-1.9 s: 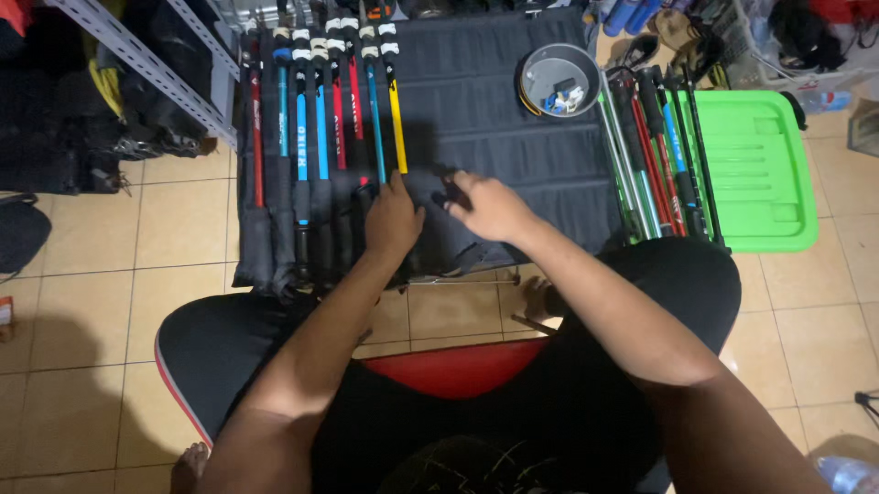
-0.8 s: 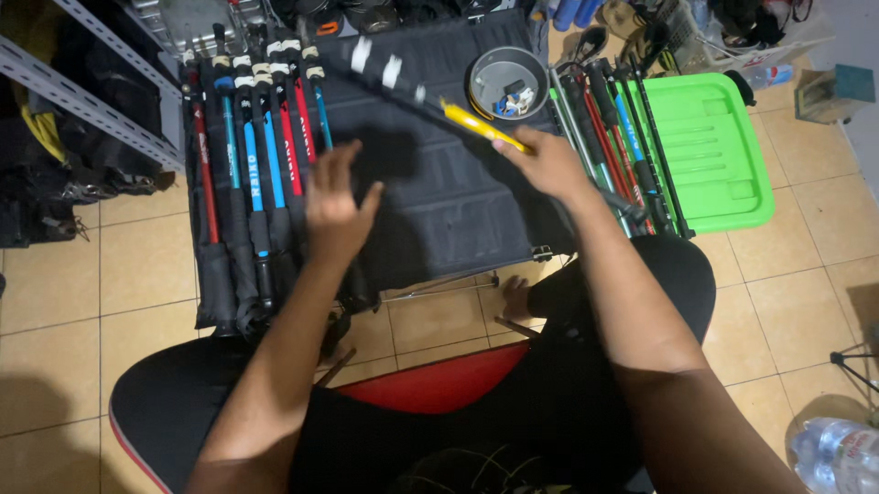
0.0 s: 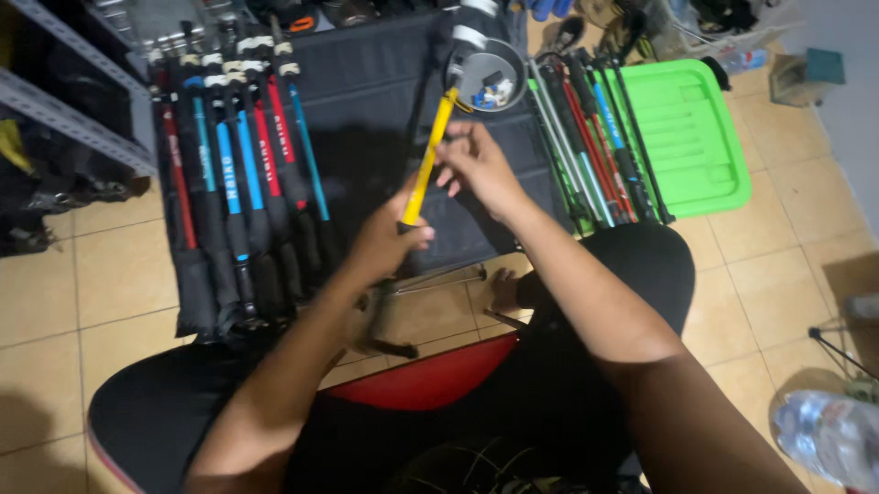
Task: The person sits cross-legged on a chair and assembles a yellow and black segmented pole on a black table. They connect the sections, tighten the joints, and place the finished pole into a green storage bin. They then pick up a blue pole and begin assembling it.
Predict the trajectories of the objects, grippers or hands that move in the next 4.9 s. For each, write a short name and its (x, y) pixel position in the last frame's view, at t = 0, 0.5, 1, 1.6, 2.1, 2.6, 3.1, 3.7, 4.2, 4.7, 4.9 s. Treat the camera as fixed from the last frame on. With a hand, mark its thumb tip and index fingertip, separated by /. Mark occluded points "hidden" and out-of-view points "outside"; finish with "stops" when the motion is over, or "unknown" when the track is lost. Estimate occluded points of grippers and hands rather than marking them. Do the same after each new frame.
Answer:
yellow and black trekking pole: (423, 178) (370, 194) (353, 192) (342, 197) (326, 195) (301, 210) (297, 209) (292, 217) (290, 220) (297, 228) (296, 228)
thin black inner pole section: hidden (551, 134) (527, 138) (516, 153) (501, 157) (486, 155) (486, 153) (484, 173) (494, 175) (500, 162) (500, 171)
white lock lever: (479, 5) (520, 147) (498, 150) (486, 164) (467, 168) (451, 175) (454, 186) (444, 201) stops
left hand: (438, 231)/(426, 172) (372, 209)/(370, 190) (373, 197)/(371, 182) (369, 200)/(361, 191) (355, 197)/(343, 191) (381, 196)/(385, 174) (375, 193)/(374, 177) (374, 206)/(375, 192) (372, 210)/(374, 196) stops
right hand: (436, 148)/(447, 132) (462, 144)/(444, 164) (463, 145)/(467, 161) (453, 156)/(455, 173) (461, 153)/(459, 174) (446, 181)/(446, 186) (465, 160)/(469, 148) (493, 180)/(487, 166) (476, 192)/(478, 178) (467, 190)/(469, 179) (457, 194)/(455, 185)

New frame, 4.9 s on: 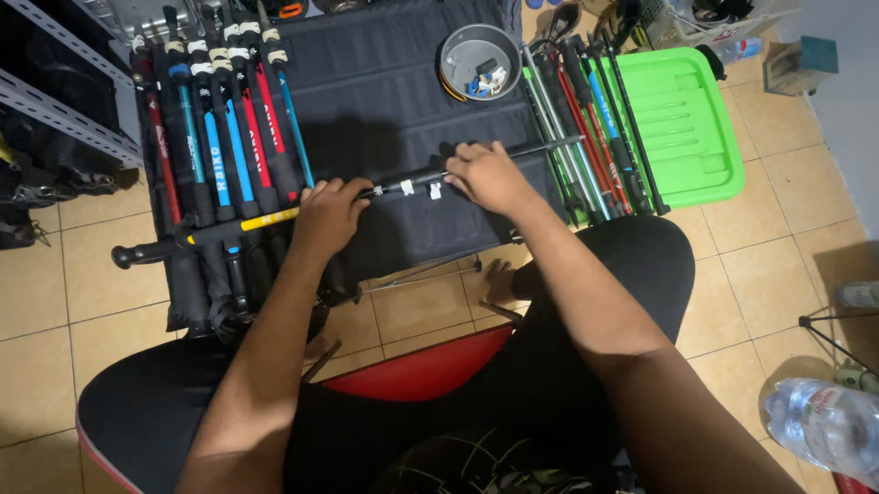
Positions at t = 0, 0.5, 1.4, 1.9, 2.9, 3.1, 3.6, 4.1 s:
thin black inner pole section: (494, 158) (501, 161) (527, 151) (558, 147) (548, 160) (516, 165) (424, 160) (453, 142)
left hand: (366, 203)/(369, 186) (375, 203)/(384, 186) (372, 202)/(382, 186) (377, 205)/(385, 188) (383, 214)/(389, 200) (391, 210)/(387, 181) (302, 158)/(302, 146) (366, 207)/(359, 183)
right hand: (451, 181)/(449, 172) (465, 178)/(466, 169) (464, 177)/(462, 172) (467, 178)/(468, 170) (454, 163)/(447, 152) (424, 185)/(414, 174) (469, 173)/(468, 167) (457, 166)/(467, 165)

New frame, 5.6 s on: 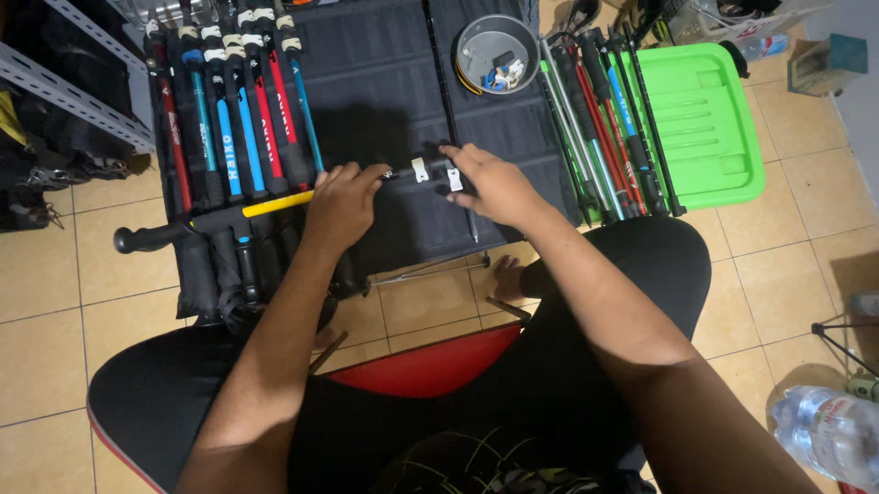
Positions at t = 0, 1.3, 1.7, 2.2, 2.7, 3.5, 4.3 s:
yellow and black trekking pole: (291, 200) (308, 238) stops
white lock lever: (455, 178) (445, 143) (446, 151) (446, 145) (437, 142) (438, 154) (443, 152)
left hand: (378, 184)/(386, 172) (413, 197)/(414, 149) (418, 193)/(440, 155) (417, 184)/(436, 149) (408, 183)/(428, 149) (404, 193)/(429, 152) (403, 194)/(431, 150)
right hand: (453, 199)/(445, 150) (451, 154)/(442, 150) (448, 169)/(443, 150) (457, 166)/(442, 171) (444, 172)/(447, 164) (448, 171)/(444, 174) (445, 174)/(446, 171)

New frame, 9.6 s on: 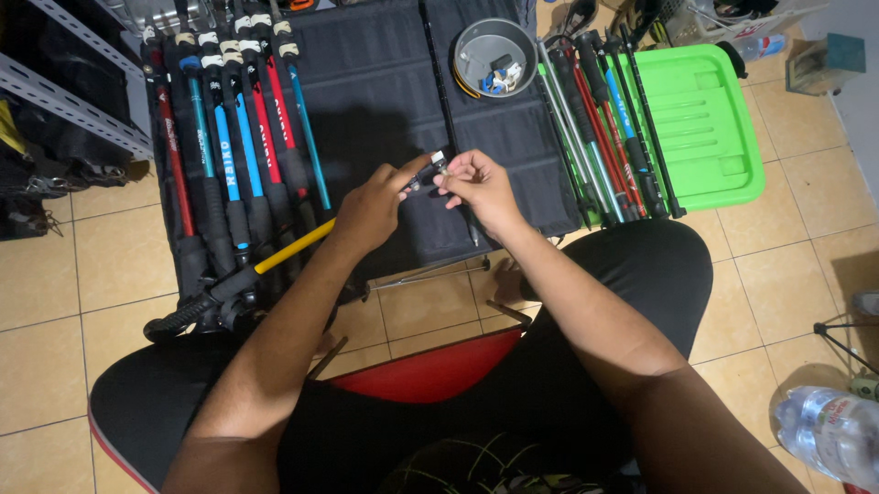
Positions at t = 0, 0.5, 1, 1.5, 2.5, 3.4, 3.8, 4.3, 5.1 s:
right hand: (438, 180)/(448, 169) (440, 178)/(448, 165) (446, 172)/(449, 158) (445, 171)/(449, 156) (449, 173)/(450, 152) (444, 178)/(448, 155) (451, 174)/(453, 162) (505, 88)/(504, 86) (450, 174)/(448, 153)

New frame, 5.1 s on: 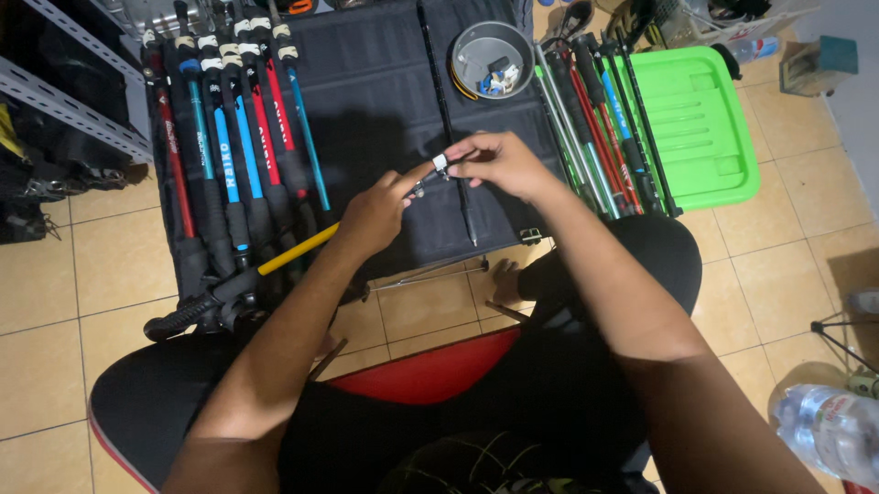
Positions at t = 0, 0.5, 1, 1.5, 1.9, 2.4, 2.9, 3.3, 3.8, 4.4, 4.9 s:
yellow and black trekking pole: (302, 247) (303, 246) (305, 248) (304, 250) (304, 253) (309, 245) (307, 227) (309, 231) (309, 237) (311, 236) (304, 228)
white lock lever: (439, 162) (438, 149) (455, 122) (500, 75) (511, 74) stops
left hand: (405, 203)/(433, 165) (404, 203)/(431, 167) (409, 206)/(439, 172) (409, 210)/(440, 175) (412, 211)/(417, 186) (423, 205)/(428, 187) (422, 202)/(431, 181) (415, 205)/(418, 185) (410, 200)/(415, 182) (416, 200)/(430, 179) (409, 193)/(420, 169)
right hand: (449, 174)/(447, 153) (445, 163)/(442, 152) (457, 135)/(455, 126) (498, 84)/(503, 80) (502, 90)/(493, 89) (443, 201)/(440, 183) (440, 192)/(444, 186) (451, 196)/(440, 176) (429, 179)/(439, 173) (428, 185)/(438, 170) (441, 200)/(441, 175)

